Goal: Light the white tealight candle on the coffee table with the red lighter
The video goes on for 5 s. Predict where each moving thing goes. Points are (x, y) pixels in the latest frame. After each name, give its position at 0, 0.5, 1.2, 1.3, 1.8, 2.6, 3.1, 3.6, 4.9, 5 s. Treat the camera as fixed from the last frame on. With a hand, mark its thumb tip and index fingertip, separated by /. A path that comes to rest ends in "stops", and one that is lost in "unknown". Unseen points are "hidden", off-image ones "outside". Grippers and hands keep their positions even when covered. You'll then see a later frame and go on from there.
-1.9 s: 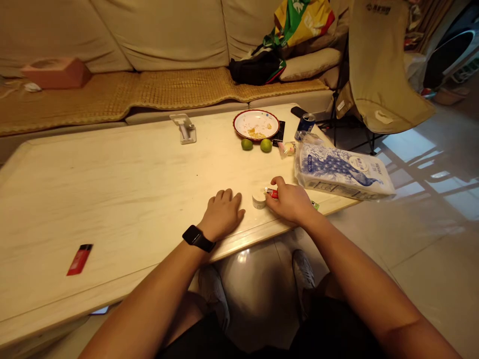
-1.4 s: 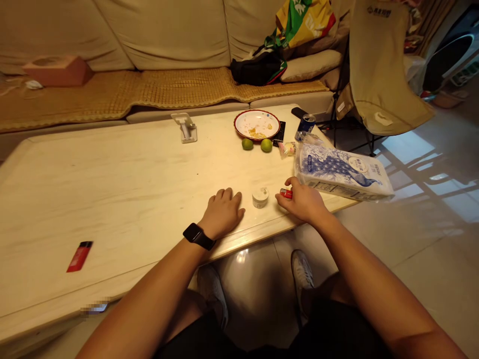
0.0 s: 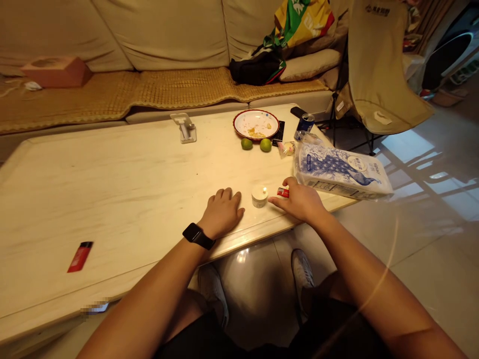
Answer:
red lighter: (284, 192) (295, 211) (294, 212) (294, 212) (286, 195) (272, 193) (273, 194) (292, 205) (294, 209) (292, 203)
right hand: (271, 199)/(284, 186) (288, 222)/(297, 213) (287, 223)/(296, 213) (288, 223)/(296, 213) (277, 197)/(285, 192) (266, 194)/(273, 183) (266, 196)/(274, 183) (282, 210)/(295, 203) (286, 216)/(296, 210) (284, 207)/(294, 204)

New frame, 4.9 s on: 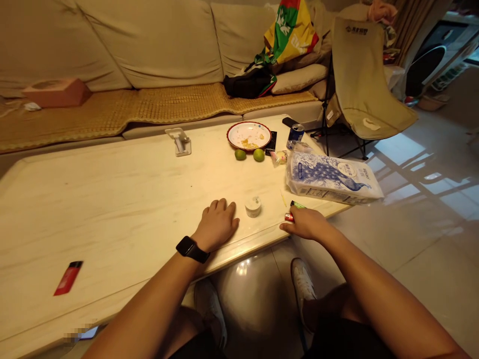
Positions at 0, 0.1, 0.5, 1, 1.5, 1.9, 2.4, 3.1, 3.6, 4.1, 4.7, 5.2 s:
red lighter: (290, 217) (286, 211) (273, 202) (266, 201) (267, 201) (285, 207) (291, 217) (290, 217) (256, 225) (229, 220) (229, 203) (236, 205)
left hand: (237, 219)/(235, 210) (237, 219)/(236, 210) (238, 219)/(236, 210) (238, 220)/(236, 209) (238, 220)/(236, 209) (238, 220)/(237, 208) (238, 219)/(236, 209) (236, 219)/(235, 210) (252, 230)/(256, 219) (227, 212)/(238, 213) (226, 200)/(233, 209) (245, 204)/(237, 212)
right hand: (282, 225)/(291, 217) (279, 216)/(289, 212) (265, 203)/(274, 198) (261, 203)/(268, 194) (261, 205)/(268, 194) (273, 218)/(287, 207) (283, 230)/(292, 217) (284, 228)/(292, 218) (253, 235)/(253, 230) (232, 259)/(235, 265) (243, 278)/(247, 278) (249, 274)/(252, 269)

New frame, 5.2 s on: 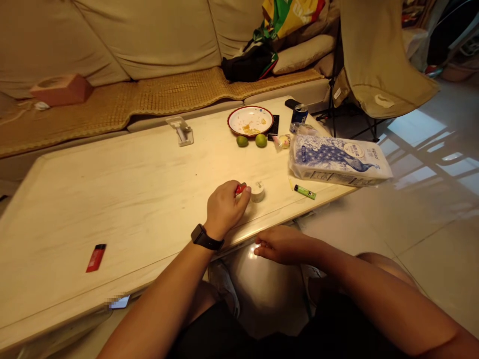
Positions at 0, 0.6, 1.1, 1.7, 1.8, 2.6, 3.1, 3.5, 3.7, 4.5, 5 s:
red lighter: (239, 189) (246, 195) (253, 209) (249, 190) (249, 190) (251, 188) (248, 188) (235, 191) (230, 194) (232, 193) (243, 190)
left hand: (248, 188)/(241, 197) (254, 196)/(246, 198) (261, 212)/(254, 211) (252, 192)/(246, 195) (252, 192)/(246, 194) (253, 190)/(248, 193) (252, 190)/(245, 193) (243, 194)/(235, 197) (238, 195)/(230, 199) (238, 195)/(231, 198) (249, 191)/(240, 195)

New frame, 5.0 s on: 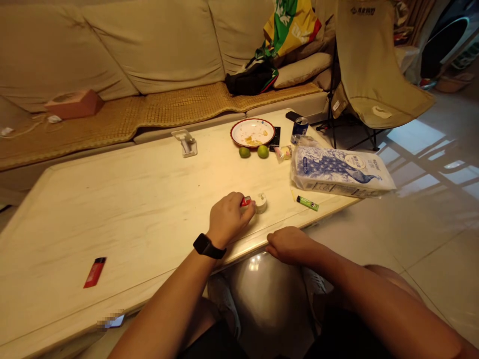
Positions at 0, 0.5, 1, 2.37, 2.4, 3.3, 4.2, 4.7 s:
red lighter: (245, 201) (249, 200) (253, 199) (225, 206) (226, 205) (234, 203) (253, 198) (255, 199)
left hand: (251, 203)/(243, 206) (252, 201)/(246, 204) (256, 201)/(249, 204) (232, 205)/(225, 211) (233, 205)/(225, 211) (241, 203)/(233, 208) (256, 199)/(250, 202) (258, 200)/(251, 203)

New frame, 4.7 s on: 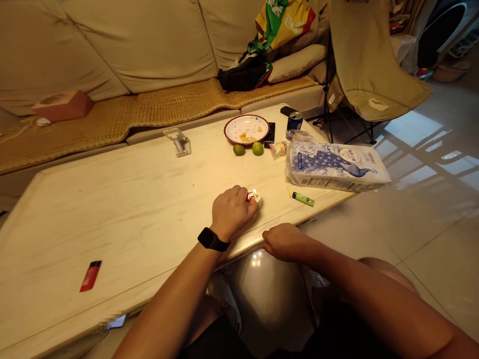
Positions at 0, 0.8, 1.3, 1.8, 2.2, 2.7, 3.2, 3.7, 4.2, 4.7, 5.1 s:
red lighter: (249, 196) (228, 199) (229, 199) (231, 199) (241, 198) (248, 197) (250, 196) (236, 195) (223, 199) stops
left hand: (252, 198)/(246, 201) (235, 199)/(228, 205) (235, 199)/(228, 205) (236, 199)/(230, 204) (246, 199)/(238, 203) (251, 198)/(244, 201) (252, 198)/(247, 200) (244, 196)/(236, 200) (230, 199)/(223, 203) stops

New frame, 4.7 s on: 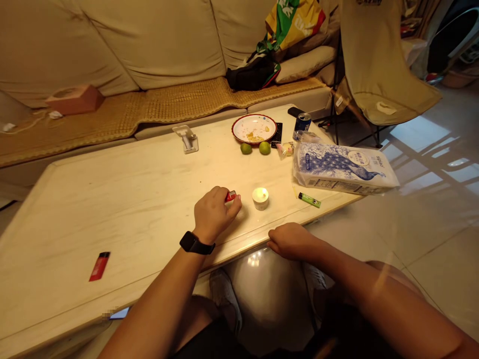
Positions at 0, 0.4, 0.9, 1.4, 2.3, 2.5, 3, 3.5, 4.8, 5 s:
red lighter: (230, 196) (230, 196) (231, 196) (234, 195) (238, 196) (239, 197) (241, 197) (249, 196) (257, 194) (256, 195)
left hand: (236, 196)/(229, 201) (236, 196)/(229, 201) (237, 196)/(230, 201) (240, 196)/(232, 201) (245, 197)/(237, 201) (246, 197)/(238, 201) (246, 197)/(238, 201) (254, 197)/(247, 201) (259, 196)/(252, 197) (258, 198)/(251, 198)

